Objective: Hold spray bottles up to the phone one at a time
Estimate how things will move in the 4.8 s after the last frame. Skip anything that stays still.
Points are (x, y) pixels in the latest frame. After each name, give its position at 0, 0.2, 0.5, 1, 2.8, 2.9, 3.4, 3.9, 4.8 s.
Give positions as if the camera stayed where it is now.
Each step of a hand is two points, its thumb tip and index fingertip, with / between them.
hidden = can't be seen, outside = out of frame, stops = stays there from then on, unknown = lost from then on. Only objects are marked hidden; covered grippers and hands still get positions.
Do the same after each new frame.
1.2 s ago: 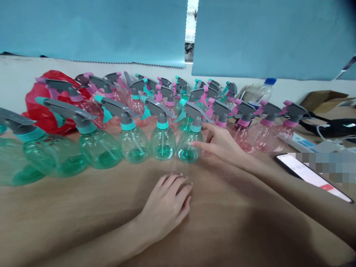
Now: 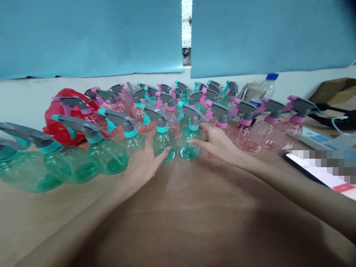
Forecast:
pink spray bottle with grey head: (220, 125) (220, 125) (220, 125) (220, 132) (299, 171) (296, 165) (285, 163) (277, 162) (281, 159)
left hand: (168, 148)/(153, 134) (170, 148)/(154, 135) (169, 155)/(152, 137) (183, 185)/(176, 166) (247, 201)/(241, 172) (239, 199)/(237, 172) (227, 201)/(230, 178) (225, 198)/(226, 176) (226, 197)/(226, 177)
right hand: (189, 141)/(194, 130) (189, 140)/(194, 127) (199, 146)/(202, 128) (218, 143)/(225, 125) (278, 166)/(268, 159) (281, 161)/(279, 160) (272, 159)/(280, 161) (263, 158)/(258, 153) (269, 156)/(269, 160)

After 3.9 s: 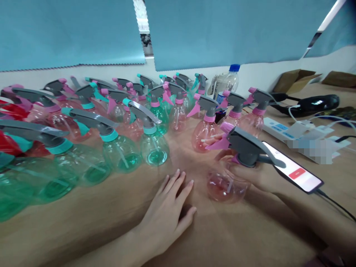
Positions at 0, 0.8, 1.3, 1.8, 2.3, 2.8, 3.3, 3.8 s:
pink spray bottle with grey head: (234, 169) (239, 165) (240, 165) (241, 165) (244, 167) stops
right hand: (224, 163)/(220, 158) (230, 160)/(230, 164) (233, 158)/(230, 156) (231, 158)/(223, 157) (234, 163)/(253, 173) (234, 163)/(251, 166) (230, 164)/(223, 156) (228, 163)/(223, 157)

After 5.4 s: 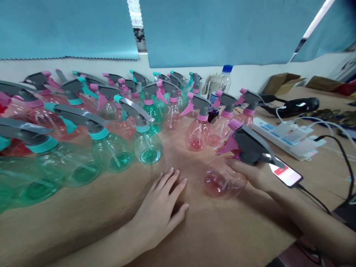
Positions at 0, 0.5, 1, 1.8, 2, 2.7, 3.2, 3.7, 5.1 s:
pink spray bottle with grey head: (233, 165) (231, 167) (230, 166) (230, 166) (230, 166) (232, 166) (234, 169) (230, 169) (229, 172)
right hand: (228, 162)/(239, 170) (219, 160)/(215, 158) (217, 160)/(211, 156) (217, 158)/(215, 156) (217, 159)/(215, 159) (221, 159)/(218, 161) (222, 164)/(222, 165) (216, 163)/(208, 147) (214, 167)/(207, 159)

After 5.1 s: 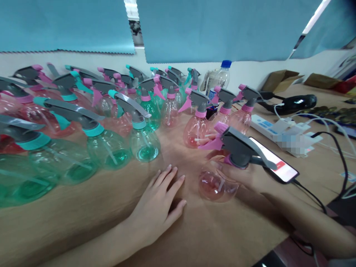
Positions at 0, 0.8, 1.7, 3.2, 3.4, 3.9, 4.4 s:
pink spray bottle with grey head: (226, 168) (226, 169) (227, 171) (173, 134) (173, 132) (172, 128) (172, 128)
left hand: (184, 200)/(184, 178) (184, 200)/(184, 178) (184, 199)/(184, 178) (178, 199)/(177, 182) (178, 199)/(178, 182) (177, 197)/(178, 181) (175, 194)/(177, 179)
right hand: (211, 164)/(205, 156) (214, 164)/(216, 162) (212, 161)/(211, 157) (169, 145)/(177, 126) (169, 142)/(177, 124) (179, 143)/(183, 124) (193, 128)/(200, 115)

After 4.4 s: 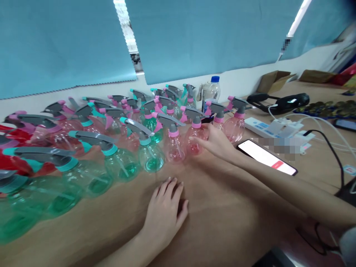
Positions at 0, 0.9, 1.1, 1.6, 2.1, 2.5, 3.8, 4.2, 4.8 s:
pink spray bottle with grey head: (196, 133) (214, 160) (212, 179) (219, 192) (217, 185) (216, 180) hidden hidden (202, 164)
left hand: (182, 200)/(183, 186) (190, 204)/(190, 179) (208, 213)/(192, 168) (224, 226)/(217, 176) (199, 225)/(195, 182) (188, 217)/(186, 182) (188, 219)/(188, 188) (188, 216)/(189, 188) (188, 214)/(188, 188)
right hand: (192, 139)/(197, 127) (208, 173)/(218, 154) (204, 201)/(213, 170) (207, 197)/(199, 168) unknown

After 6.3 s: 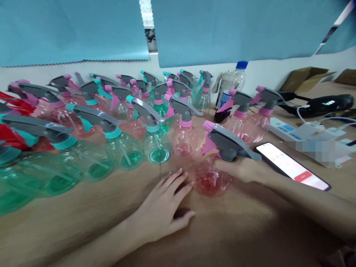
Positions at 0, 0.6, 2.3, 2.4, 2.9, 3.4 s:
left hand: (190, 214)/(194, 185) (191, 214)/(195, 185) (191, 206)/(194, 184) stops
right hand: (211, 159)/(213, 161) (204, 160)/(203, 162) (202, 159)/(206, 160) (203, 160)/(205, 161) (206, 158)/(207, 162) (209, 158)/(206, 157)

